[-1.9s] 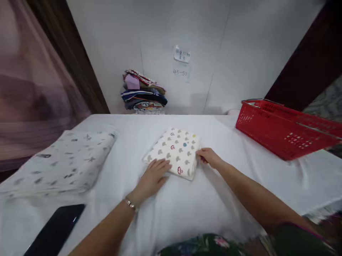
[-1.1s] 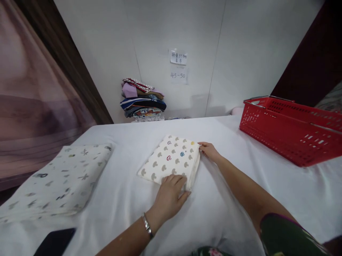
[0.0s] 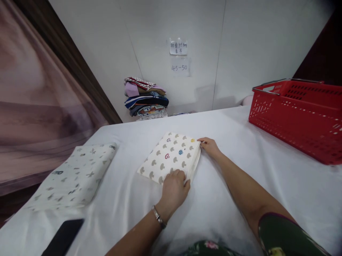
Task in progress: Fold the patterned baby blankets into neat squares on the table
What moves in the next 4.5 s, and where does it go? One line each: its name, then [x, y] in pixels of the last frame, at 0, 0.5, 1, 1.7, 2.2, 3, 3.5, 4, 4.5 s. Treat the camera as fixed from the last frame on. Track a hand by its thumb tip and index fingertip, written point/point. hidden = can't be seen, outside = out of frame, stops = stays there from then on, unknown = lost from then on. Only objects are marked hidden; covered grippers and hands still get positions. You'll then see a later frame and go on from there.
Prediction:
left hand: [185, 181]/[184, 183] [186, 182]/[184, 184] [188, 176]/[185, 178] [192, 179]/[189, 174] [187, 180]/[188, 165] [186, 192]/[188, 173] [171, 191]/[182, 174] [174, 189]/[185, 176] [173, 193]/[183, 178]
right hand: [201, 143]/[197, 141] [203, 145]/[197, 141] [198, 147]/[194, 147] [200, 141]/[199, 140] [196, 143]/[197, 144] [199, 141]/[199, 138] [198, 141]/[198, 138] [197, 144]/[198, 138] [188, 148]/[187, 140]

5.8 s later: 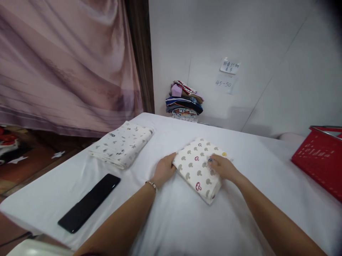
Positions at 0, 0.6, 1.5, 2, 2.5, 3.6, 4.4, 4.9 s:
left hand: [174, 164]/[177, 154] [173, 164]/[179, 155] [171, 163]/[177, 156] [172, 162]/[177, 156] [172, 163]/[178, 155] [177, 161]/[177, 154] [197, 196]/[208, 181] [199, 191]/[215, 181]
right hand: [209, 162]/[208, 158] [197, 138]/[199, 137] [185, 146]/[186, 142] [177, 164]/[177, 154] [186, 173]/[186, 160] [227, 165]/[224, 169] [228, 165]/[223, 164] [238, 162]/[230, 162]

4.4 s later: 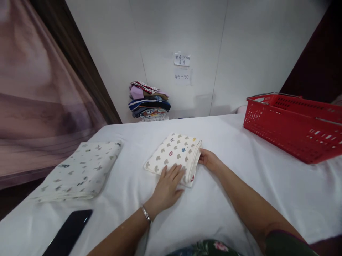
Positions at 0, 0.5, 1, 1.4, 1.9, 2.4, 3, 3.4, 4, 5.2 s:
left hand: [179, 188]/[185, 171] [181, 183]/[191, 168] [181, 182]/[192, 168] [195, 177]/[192, 161] [201, 163]/[195, 155] [201, 159]/[193, 155] [197, 158]/[193, 154] [196, 158]/[195, 152] [195, 156]/[194, 148] [195, 159]/[196, 149]
right hand: [199, 149]/[196, 150] [206, 144]/[201, 146] [207, 144]/[202, 145] [203, 146]/[205, 142] [200, 152]/[200, 151] [200, 152]/[201, 152] [199, 151]/[200, 151] [199, 150]/[198, 145] [201, 148]/[198, 144] [202, 148]/[199, 144]

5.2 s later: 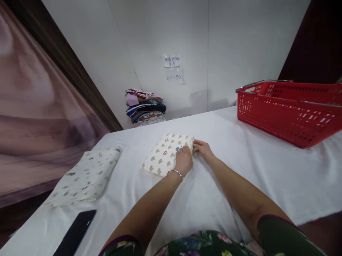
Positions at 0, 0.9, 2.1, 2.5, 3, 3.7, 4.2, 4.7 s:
left hand: [188, 156]/[189, 147] [185, 170]/[184, 158] [186, 167]/[185, 157] [183, 163]/[184, 160] [183, 166]/[186, 161] [184, 171]/[188, 161] [186, 175]/[190, 166] [178, 183]/[176, 170]
right hand: [193, 145]/[192, 141] [190, 141]/[190, 143] [188, 141]/[189, 140] [188, 140]/[188, 138] [189, 141]/[189, 138] [190, 139]/[192, 135] [187, 148]/[187, 142] [181, 158]/[181, 151]

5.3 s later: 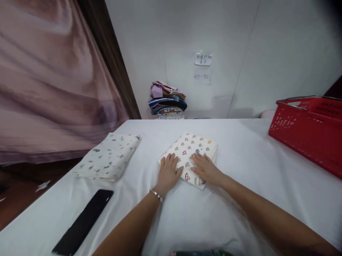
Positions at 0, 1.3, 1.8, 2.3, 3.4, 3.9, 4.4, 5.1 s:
folded mushroom-print baby blanket: [190, 156] [186, 161] stops
left hand: [181, 168]/[178, 158] [167, 161]/[163, 157] [182, 159]/[180, 156] [202, 163]/[199, 163] [202, 160]/[200, 162] [200, 163]/[199, 164] [201, 163]/[199, 163] [202, 165]/[199, 163]
right hand: [192, 167]/[190, 156] [203, 140]/[203, 134] [210, 149]/[209, 150] [206, 164]/[206, 165] stops

